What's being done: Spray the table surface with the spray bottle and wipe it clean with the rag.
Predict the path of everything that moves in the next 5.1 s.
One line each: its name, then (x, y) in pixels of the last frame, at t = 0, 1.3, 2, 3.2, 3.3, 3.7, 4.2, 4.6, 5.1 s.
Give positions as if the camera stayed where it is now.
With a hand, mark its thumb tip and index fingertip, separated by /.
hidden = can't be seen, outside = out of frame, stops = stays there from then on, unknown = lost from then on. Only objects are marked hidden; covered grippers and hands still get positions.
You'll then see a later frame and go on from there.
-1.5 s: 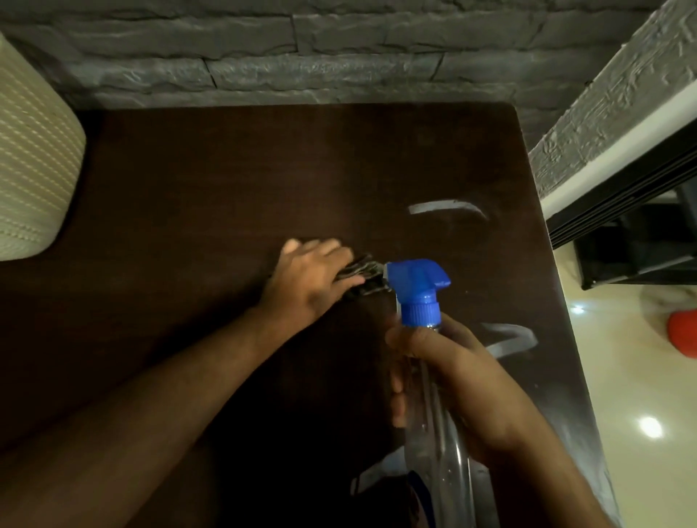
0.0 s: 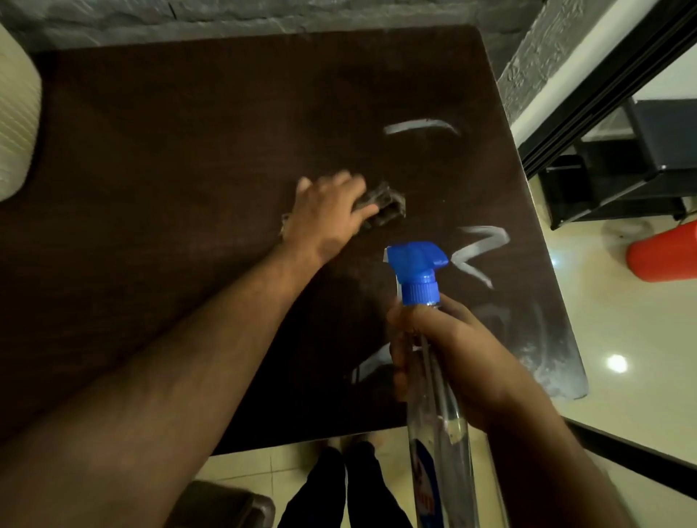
clear spray bottle with blue nozzle: (432, 397) (456, 526) outside outside outside outside outside outside outside
dark checkered rag: (368, 210) (323, 290) (287, 286) (337, 294) (355, 308) (347, 335) (352, 316) (354, 315) (338, 325)
left hand: (372, 204)/(359, 201) (323, 285)/(304, 285) (285, 282)/(267, 290) (351, 294)/(320, 291) (369, 314)/(341, 308) (354, 332)/(330, 329) (361, 315)/(335, 308) (362, 314)/(336, 306) (351, 322)/(328, 320)
right hand: (391, 326)/(386, 314) (403, 455)/(390, 423) (429, 494)/(407, 443) (394, 523)/(380, 465) outside/(389, 463) outside/(400, 489) (414, 523)/(411, 475) (415, 517)/(410, 471) outside/(429, 476)

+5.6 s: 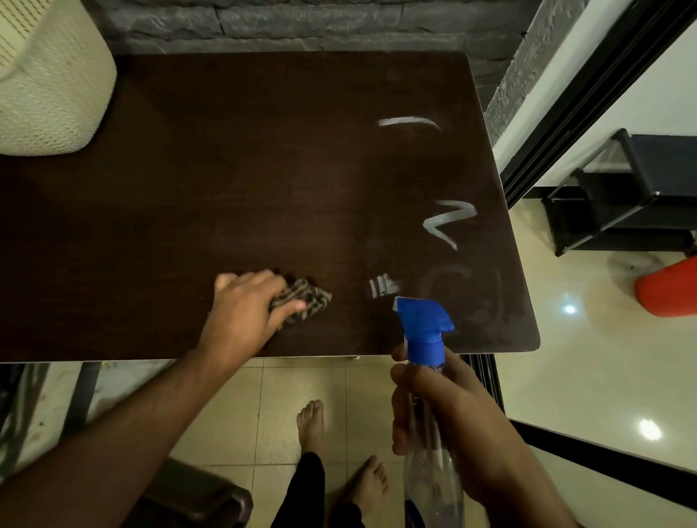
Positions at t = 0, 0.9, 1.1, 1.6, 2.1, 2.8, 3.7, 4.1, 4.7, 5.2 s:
clear spray bottle with blue nozzle: (429, 441) (436, 440) (440, 430) (440, 434) (425, 411) (402, 316) (384, 138) (389, 98) (443, 55) (455, 79)
dark checkered rag: (296, 298) (382, 280) (360, 331) (411, 290) (350, 246) (358, 184) (377, 79) (382, 48) (382, 45) (393, 67)
left hand: (304, 299)/(284, 299) (389, 285)/(370, 282) (363, 325)/(342, 322) (412, 293)/(401, 287) (359, 243)/(338, 247) (368, 182)/(347, 187) (383, 69)/(368, 74) (386, 42)/(372, 49) (386, 37)/(370, 47) (397, 62)/(383, 71)
right hand: (391, 378)/(388, 355) (398, 382)/(391, 356) (402, 374)/(396, 352) (401, 371)/(396, 349) (390, 350)/(385, 335) (369, 260)/(372, 259) (364, 98)/(365, 113) (373, 64)/(376, 80) (430, 10)/(427, 30) (437, 48)/(425, 68)

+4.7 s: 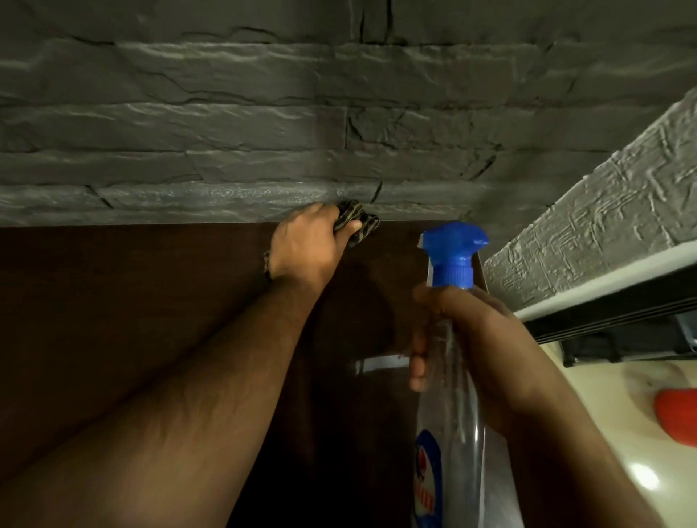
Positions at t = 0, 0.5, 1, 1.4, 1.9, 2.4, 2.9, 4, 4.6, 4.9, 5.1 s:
clear spray bottle with blue nozzle: (448, 390) (474, 460) (515, 482) (503, 495) (519, 506) outside outside outside outside outside outside
dark checkered rag: (350, 222) (365, 267) (364, 243) (377, 255) (371, 264) (354, 279) (384, 298) (426, 350) (437, 466) (378, 384) (416, 512)
left hand: (355, 217)/(333, 220) (371, 263)/(351, 269) (376, 237)/(353, 242) (383, 249)/(362, 254) (382, 260)/(359, 269) (364, 272)/(341, 281) (391, 295)/(365, 295) (440, 366)/(411, 359) (437, 470)/(405, 468) (387, 388)/(358, 391) (423, 510)/(391, 516)
right hand: (422, 306)/(416, 292) (438, 404)/(414, 371) (474, 428)/(442, 381) (461, 446)/(430, 392) (479, 457)/(443, 397) (469, 498)/(444, 445) outside/(422, 524) outside outside outside outside

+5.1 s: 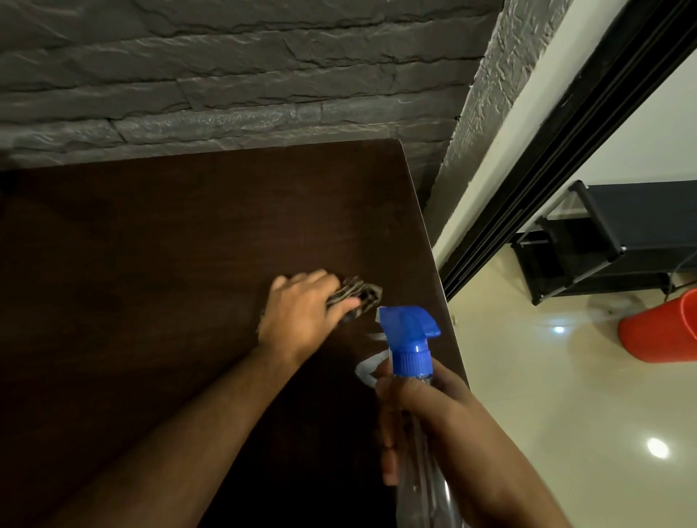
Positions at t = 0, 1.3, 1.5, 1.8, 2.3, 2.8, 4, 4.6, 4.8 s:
clear spray bottle with blue nozzle: (419, 457) outside outside outside outside outside outside outside outside
dark checkered rag: (351, 296) (338, 302) (380, 288) (385, 384) (399, 364) (416, 366) (383, 469) (402, 516) outside
left hand: (355, 294)/(334, 301) (350, 295)/(332, 298) (384, 291)/(364, 291) (388, 389)/(364, 384) (399, 372)/(378, 369) (424, 367)/(403, 361) (392, 477)/(364, 466) (409, 523)/(381, 511) outside
right hand: (373, 397)/(371, 382) outside/(362, 475) outside/(380, 513) outside/(391, 524) outside/(400, 523) outside outside outside outside

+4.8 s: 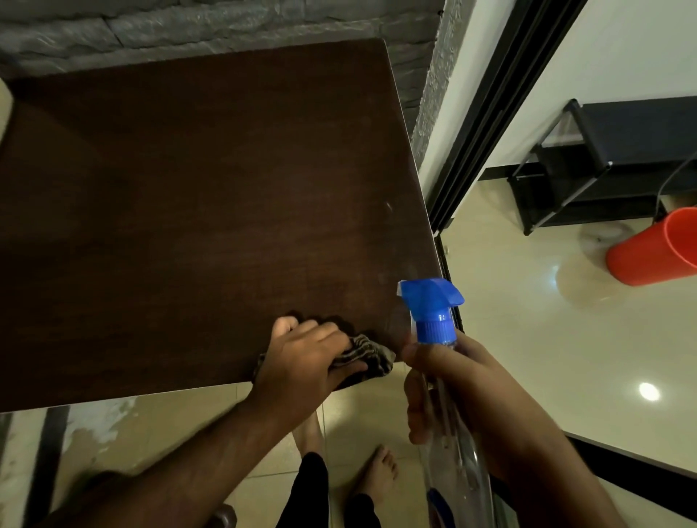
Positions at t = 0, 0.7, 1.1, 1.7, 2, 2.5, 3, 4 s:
clear spray bottle with blue nozzle: (451, 427) (485, 469) (502, 479) (515, 462) (511, 439) (502, 379) (446, 255) (432, 203)
dark checkered rag: (359, 355) (415, 283) (435, 318) (443, 322) (423, 258) (359, 231) (414, 217) (410, 160)
left hand: (364, 356)/(340, 357) (419, 282)/(394, 280) (442, 327)/(417, 322) (447, 318)/(423, 314) (433, 256)/(407, 257) (362, 223)/(342, 232) (417, 210)/(399, 215) (414, 157)/(395, 161)
right hand: (402, 363)/(402, 356) (439, 403)/(439, 390) (460, 409)/(450, 389) (473, 394)/(460, 376) (474, 375)/(463, 362) (462, 322)/(457, 321) (414, 218)/(416, 225) (401, 171)/(403, 185)

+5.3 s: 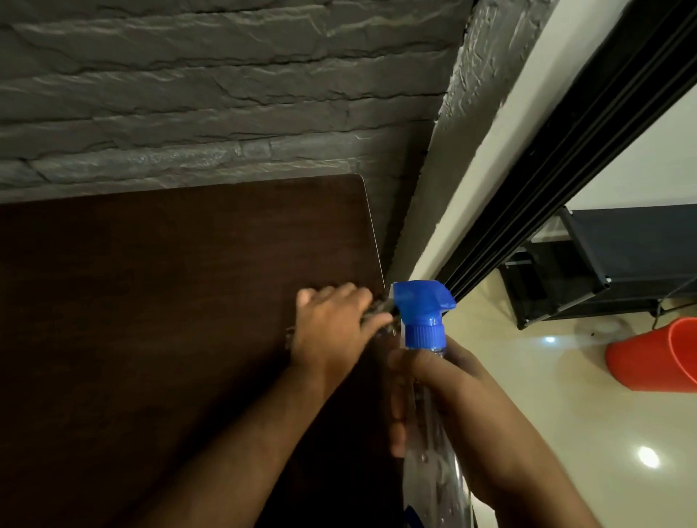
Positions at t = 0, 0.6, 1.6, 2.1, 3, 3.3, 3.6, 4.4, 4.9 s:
clear spray bottle with blue nozzle: (431, 430) (449, 396) (408, 247) (419, 258) (440, 279) (390, 299) (407, 345) outside outside
dark checkered rag: (377, 314) (310, 236) (284, 196) (339, 175) (353, 177) (258, 182) (364, 201) (377, 417) outside
left hand: (378, 316)/(362, 321) (322, 236)/(305, 243) (285, 188)/(272, 201) (334, 170)/(321, 174) (346, 172)/(332, 171) (250, 179)/(232, 182) (361, 198)/(349, 198) (383, 431)/(376, 414) outside
right hand: (388, 372)/(386, 361) (419, 379)/(391, 350) (374, 189)/(368, 188) unknown

